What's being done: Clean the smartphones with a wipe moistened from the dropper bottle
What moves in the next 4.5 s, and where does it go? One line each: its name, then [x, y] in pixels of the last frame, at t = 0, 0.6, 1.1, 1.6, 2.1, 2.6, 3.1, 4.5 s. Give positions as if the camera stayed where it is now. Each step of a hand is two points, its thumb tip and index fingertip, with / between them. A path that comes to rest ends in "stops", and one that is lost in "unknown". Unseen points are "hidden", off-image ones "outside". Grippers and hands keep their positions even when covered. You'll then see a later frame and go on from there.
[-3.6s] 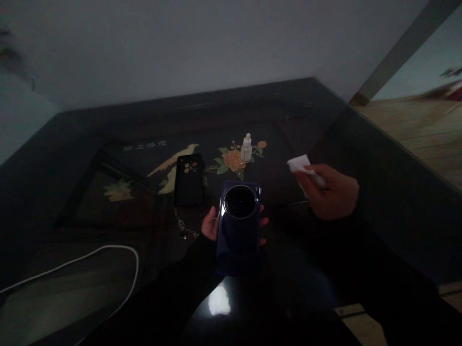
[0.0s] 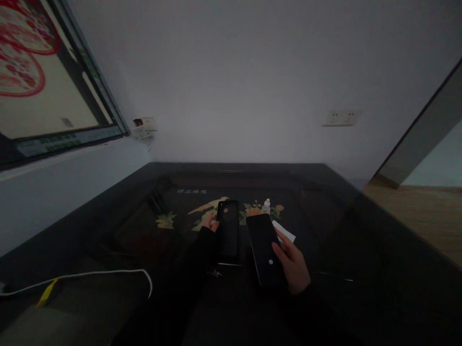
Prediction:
dark blue smartphone: [266, 250] [253, 236] [250, 238] [246, 240] [244, 239] [247, 240] [249, 246] [247, 236]
black phone case with charm: [227, 229] [237, 237] [236, 238] [243, 239] [242, 238] [247, 239] [249, 245] [247, 236]
left hand: [219, 218]/[220, 216] [239, 233]/[235, 222] [242, 236]/[239, 223] [245, 239]/[241, 224] [245, 240]/[239, 226] [247, 243]/[246, 233] [249, 245]/[247, 233] [244, 239]/[245, 232]
right hand: [273, 242]/[273, 227] [262, 232]/[262, 216] [258, 236]/[260, 221] [255, 242]/[256, 225] [261, 244]/[255, 232] [259, 259]/[262, 265] [265, 233]/[260, 231] [258, 260]/[259, 240]

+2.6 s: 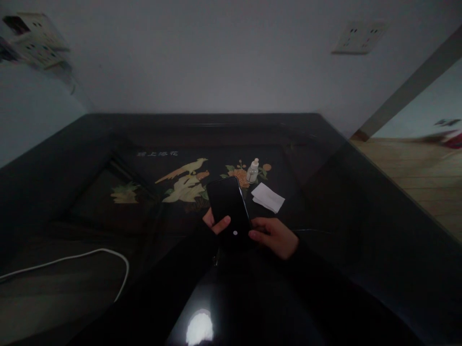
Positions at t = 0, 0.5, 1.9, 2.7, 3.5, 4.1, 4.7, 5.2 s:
dark blue smartphone: [230, 213] [234, 220] [230, 209] [236, 199] [234, 195] stops
white wipe: [268, 198] [268, 198] [268, 198] [268, 198] [268, 198] [266, 193] [259, 198] [255, 197]
black phone case with charm: [230, 214] [235, 222] [230, 211] [236, 201] [234, 197] stops
left hand: [231, 216]/[229, 202] [233, 219]/[231, 202] [227, 212]/[228, 201] [231, 207]/[222, 193] [232, 218]/[223, 192] [228, 218]/[220, 195] stops
right hand: [247, 234]/[249, 237] [254, 204]/[247, 199] [245, 234]/[245, 207] [240, 213]/[247, 192] [239, 208]/[248, 191] [257, 201]/[254, 186] [265, 210]/[260, 203] [261, 210]/[254, 203]

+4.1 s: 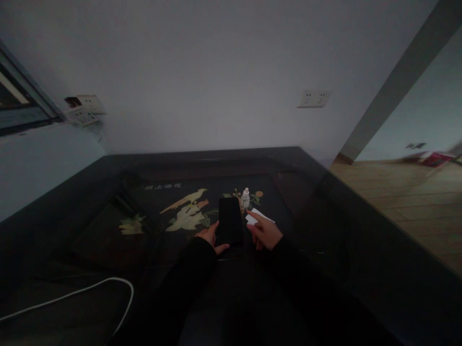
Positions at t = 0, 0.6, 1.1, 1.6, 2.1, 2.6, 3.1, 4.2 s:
white wipe: [257, 217] [253, 222] [248, 222] stops
left hand: [226, 243]/[218, 222] [226, 243]/[219, 220] [223, 242]/[218, 221] [219, 241]/[217, 220] [220, 244]/[218, 220] [220, 240]/[215, 216] [167, 212]/[172, 211] [196, 219]/[195, 218]
right hand: [250, 224]/[247, 211] [259, 233]/[254, 227] [255, 233]/[249, 227] [246, 201]/[248, 194] [246, 202]/[247, 197] [273, 206]/[273, 203] [303, 207]/[303, 204] [293, 207]/[296, 210]

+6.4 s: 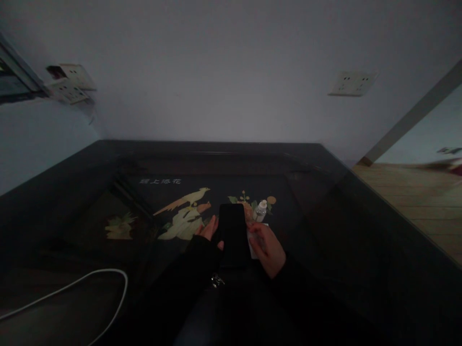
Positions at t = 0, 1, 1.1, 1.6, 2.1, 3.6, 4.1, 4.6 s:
dark blue smartphone: [233, 235] [234, 235] [234, 236] [234, 237] [233, 236] [230, 270] [218, 259] [217, 261]
black phone case with charm: [233, 235] [234, 236] [234, 237] [234, 238] [233, 237] [230, 271] [219, 258] [218, 260]
right hand: [254, 240]/[250, 234] [254, 239]/[247, 231] [253, 239]/[246, 231] [255, 237]/[245, 232] [254, 237]/[245, 231] [258, 250]/[254, 234] [257, 268]/[252, 245] [259, 275]/[253, 248]

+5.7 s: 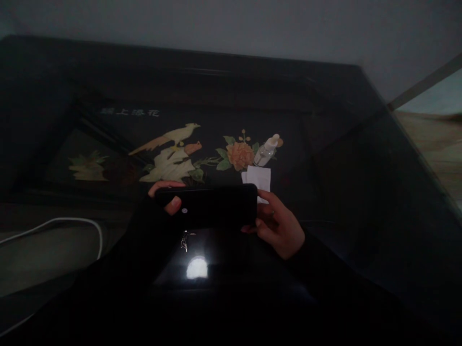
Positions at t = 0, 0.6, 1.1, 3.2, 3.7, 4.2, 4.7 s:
dark blue smartphone: [208, 207] [207, 208] [204, 210] hidden hidden [208, 214] [209, 218]
black phone case with charm: [208, 207] [207, 208] [204, 210] hidden hidden [208, 214] [209, 218]
right hand: [253, 225]/[250, 196] [251, 225]/[248, 195] [254, 226]/[246, 198] [272, 205]/[263, 212] [271, 206]/[269, 213] [259, 211]/[255, 207] [258, 222]/[243, 209]

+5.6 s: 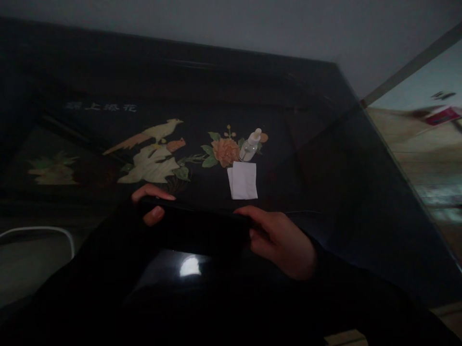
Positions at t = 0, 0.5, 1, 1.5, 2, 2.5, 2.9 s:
dark blue smartphone: [195, 228] [196, 229] [198, 235] [198, 251] [198, 214] [192, 210] [192, 225]
black phone case with charm: [195, 228] [196, 229] [198, 235] [198, 251] [198, 214] [189, 208] [189, 223]
left hand: [165, 206]/[169, 201] [166, 205]/[170, 200] [170, 208]/[174, 205] [175, 221]/[179, 217] [163, 196]/[171, 188] [168, 244]/[172, 209] [180, 269]/[185, 228]
right hand: [250, 235]/[230, 221] [250, 237]/[232, 223] [247, 252]/[219, 222] [240, 282]/[215, 244] [251, 217]/[241, 192] [243, 196]/[237, 162] [223, 212]/[237, 176]

